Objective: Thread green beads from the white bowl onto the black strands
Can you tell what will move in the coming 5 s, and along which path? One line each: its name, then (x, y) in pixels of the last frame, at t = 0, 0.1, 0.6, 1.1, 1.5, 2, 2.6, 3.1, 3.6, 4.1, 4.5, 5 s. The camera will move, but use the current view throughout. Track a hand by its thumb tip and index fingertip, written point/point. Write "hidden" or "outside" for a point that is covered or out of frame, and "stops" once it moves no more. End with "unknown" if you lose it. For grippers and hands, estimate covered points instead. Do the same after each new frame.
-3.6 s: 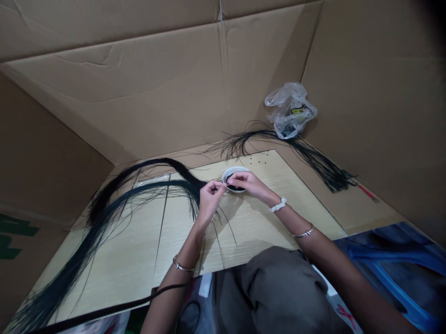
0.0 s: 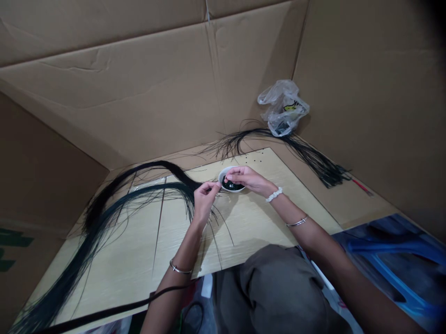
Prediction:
left hand: (220, 183)/(220, 187) (220, 183)/(220, 187) (221, 184)/(220, 189) (222, 185)/(220, 190) (224, 187)/(222, 192) (225, 189)/(222, 194) stops
right hand: (226, 179)/(225, 179) (226, 179)/(225, 180) (227, 179)/(225, 181) (228, 181)/(226, 181) (229, 185)/(228, 184) (231, 187)/(230, 187) (231, 185)/(229, 186) (231, 188)/(230, 190) (231, 186)/(230, 188) (232, 187)/(230, 188) stops

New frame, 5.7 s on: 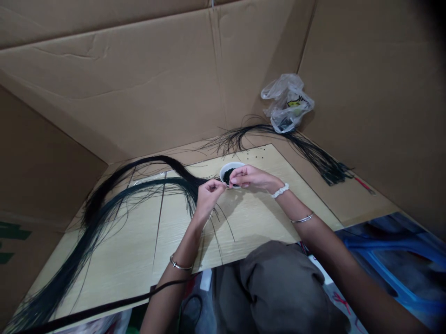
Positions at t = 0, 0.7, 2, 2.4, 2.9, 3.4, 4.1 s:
right hand: (231, 182)/(230, 183) (230, 181)/(229, 183) (227, 181)/(226, 182) (226, 181)/(227, 184) (228, 179)/(229, 183) (232, 173)/(229, 173) (228, 172)/(226, 173)

